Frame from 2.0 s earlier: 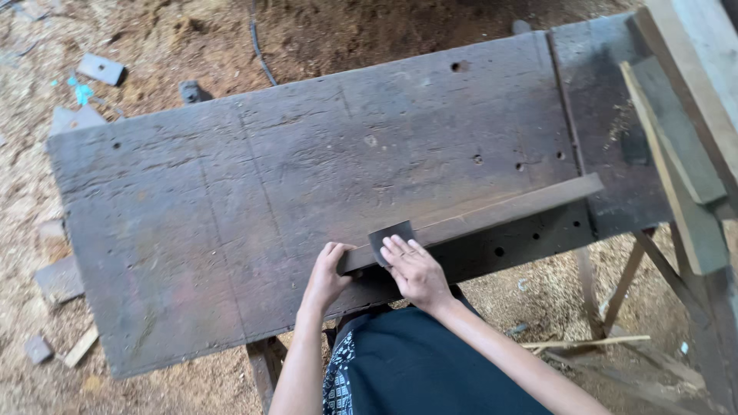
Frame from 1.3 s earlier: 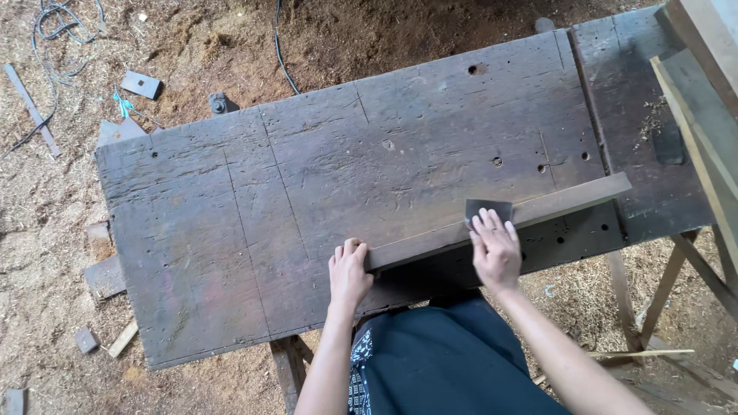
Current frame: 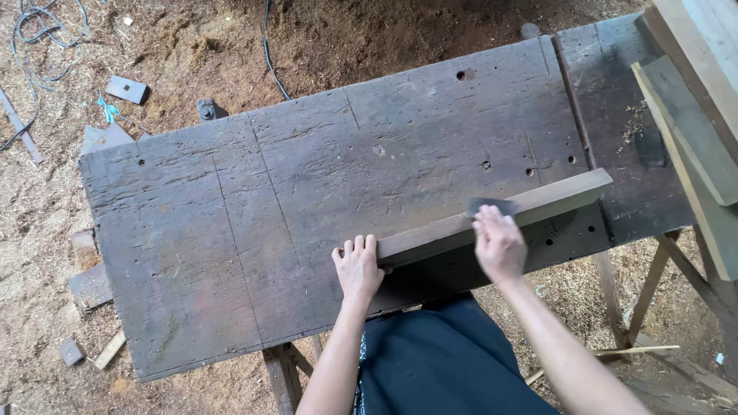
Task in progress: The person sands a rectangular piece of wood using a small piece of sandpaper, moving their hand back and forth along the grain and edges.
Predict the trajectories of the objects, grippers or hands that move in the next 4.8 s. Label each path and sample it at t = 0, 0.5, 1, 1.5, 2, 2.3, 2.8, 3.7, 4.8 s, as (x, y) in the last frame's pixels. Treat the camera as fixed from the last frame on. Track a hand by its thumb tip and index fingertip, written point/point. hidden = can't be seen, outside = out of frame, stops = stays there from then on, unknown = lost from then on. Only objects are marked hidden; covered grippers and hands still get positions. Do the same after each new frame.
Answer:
long wooden plank: (482, 221) (489, 218) (483, 234) (469, 244) (462, 248) (446, 250) stops
small dark sandpaper piece: (491, 211) (441, 231) (447, 244) (522, 224) (495, 232) (441, 248) (448, 248) (506, 222) (518, 218)
left hand: (384, 269)/(372, 244) (391, 270)/(377, 247) (371, 276)/(373, 256) (406, 277)/(410, 249) (393, 278)/(401, 253) (379, 279)/(387, 252) (416, 272)/(412, 246) (417, 269)/(406, 247) (417, 267)/(402, 250)
right hand: (470, 222)/(470, 215) (436, 248)/(431, 241) (454, 267)/(441, 253) (510, 238)/(508, 226) (484, 255)/(480, 239) (432, 274)/(431, 251) (442, 274)/(439, 248) (492, 233)/(489, 229) (505, 225)/(502, 227)

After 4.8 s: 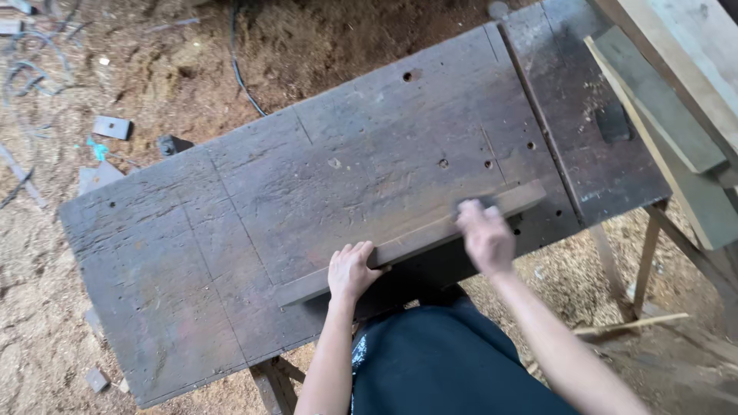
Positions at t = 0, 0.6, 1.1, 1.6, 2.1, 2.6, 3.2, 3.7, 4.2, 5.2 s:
long wooden plank: (413, 243) (407, 240) (409, 240) (408, 235) (411, 231) (409, 219) (405, 226) (400, 241) (402, 245) (397, 236)
small dark sandpaper piece: (476, 210) (428, 226) (406, 236) (440, 211) (432, 204) (391, 201) (389, 207) (379, 225) (407, 224) (314, 253)
left hand: (388, 269)/(370, 255) (383, 267)/(366, 250) (369, 274)/(349, 251) (361, 269)/(339, 250) (351, 272)/(337, 235) (351, 274)/(332, 228) (342, 287)/(332, 237) (312, 312)/(288, 267) (310, 312)/(294, 268) (320, 307)/(281, 267)
right hand: (464, 218)/(462, 220) (428, 239)/(426, 229) (407, 255)/(403, 242) (427, 228)/(424, 215) (417, 226)/(417, 208) (386, 222)/(381, 205) (386, 227)/(381, 213) (369, 247)/(366, 234) (389, 247)/(380, 231) (319, 278)/(301, 264)

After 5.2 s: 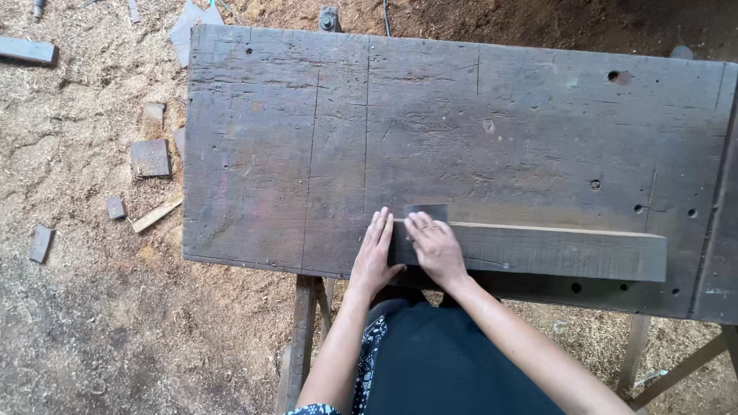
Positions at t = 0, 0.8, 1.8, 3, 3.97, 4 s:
long wooden plank: (525, 250) (519, 246) (519, 254) (497, 258) (497, 266) (500, 267)
small dark sandpaper piece: (426, 219) (393, 233) (452, 238) (526, 254) (609, 275) (616, 279)
left hand: (402, 270)/(390, 215) (382, 265)/(367, 226) (383, 264)/(370, 222) (436, 278)/(460, 229) (465, 293)/(477, 243) (466, 293)/(477, 243)
right hand: (416, 244)/(408, 222) (388, 258)/(377, 238) (432, 266)/(423, 246) (507, 271)/(509, 247) (566, 275)/(569, 257) (575, 273)/(582, 255)

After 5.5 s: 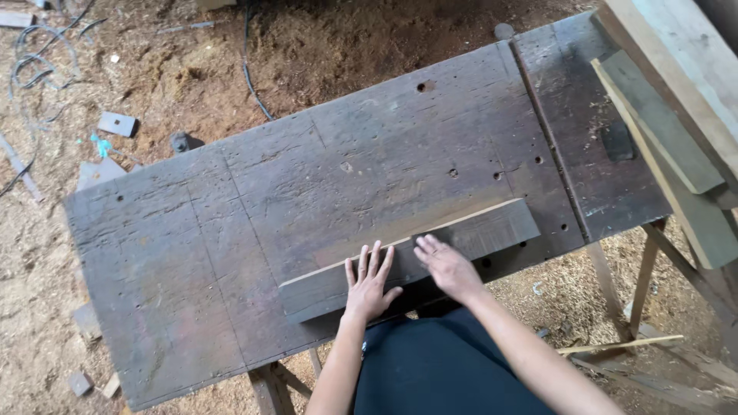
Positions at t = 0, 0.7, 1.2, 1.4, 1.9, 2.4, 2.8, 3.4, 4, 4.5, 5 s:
small dark sandpaper piece: (428, 246) (505, 210) (470, 217) (432, 238) (471, 220) (512, 210) (505, 239) (460, 220) (492, 223) (465, 238) (441, 242)
left hand: (401, 292)/(390, 248) (402, 287)/(388, 247) (401, 284)/(388, 244) (400, 284)/(387, 245) (401, 286)/(388, 244) (399, 282)/(387, 241) (398, 284)/(386, 243) (398, 297)/(390, 246) (374, 291)/(389, 242) (378, 297)/(390, 246) (389, 292)/(389, 244)
right hand: (428, 257)/(419, 245) (488, 214)/(489, 201) (456, 234)/(451, 220) (433, 258)/(420, 246) (464, 234)/(456, 229) (490, 221)/(487, 225) (490, 254)/(486, 238) (448, 239)/(442, 225) (470, 237)/(463, 226) (456, 242)/(448, 236) (439, 254)/(435, 246)

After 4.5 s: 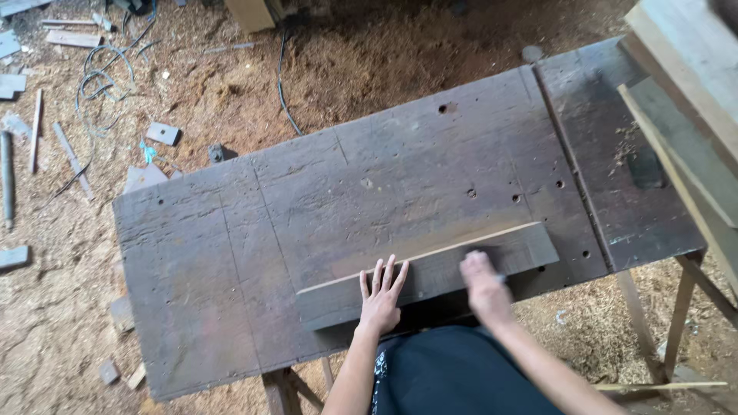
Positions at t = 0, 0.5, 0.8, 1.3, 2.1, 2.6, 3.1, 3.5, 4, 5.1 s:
small dark sandpaper piece: (482, 261) (457, 263) (457, 265) (429, 269) (484, 246) (457, 261) (458, 251) (458, 256) (509, 243) (455, 247)
left hand: (391, 313)/(405, 264) (401, 310)/(404, 261) (413, 315)/(404, 262) (414, 304)/(404, 262) (417, 304)/(407, 261) (405, 312)/(406, 259) (412, 311)/(404, 264) (419, 293)/(402, 257) stops
right hand: (472, 264)/(465, 257) (454, 275)/(451, 266) (448, 280)/(443, 269) (423, 281)/(419, 275) (470, 255)/(465, 250) (453, 275)/(447, 260) (462, 264)/(451, 253) (457, 272)/(451, 262) (495, 260)/(489, 250) (457, 264)/(447, 247)

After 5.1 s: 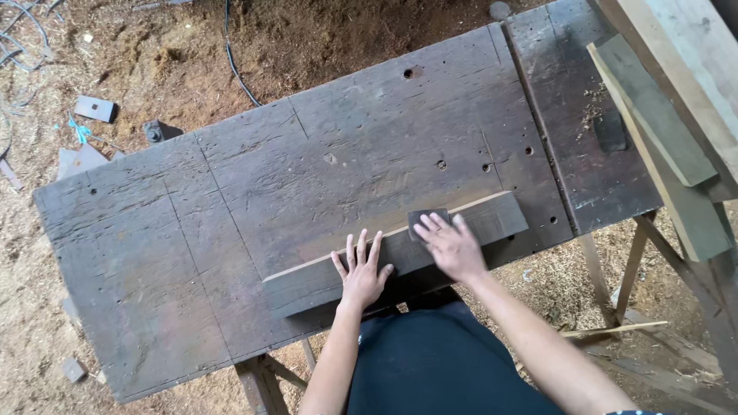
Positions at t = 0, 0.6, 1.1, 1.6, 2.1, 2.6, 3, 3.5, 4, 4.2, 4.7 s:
small dark sandpaper piece: (428, 224) (485, 209) (435, 234) (434, 237) (483, 204) (468, 206) (483, 205) (450, 216) (436, 221) (470, 204) (467, 211)
right hand: (431, 241)/(420, 224) (474, 223)/(473, 210) (444, 246)/(437, 231) (441, 251)/(430, 235) (477, 212)/(476, 205) (461, 220)/(459, 213) (471, 211)/(476, 215) (437, 226)/(444, 229) (426, 234)/(433, 237) (458, 216)/(465, 217) (464, 228)/(463, 223)

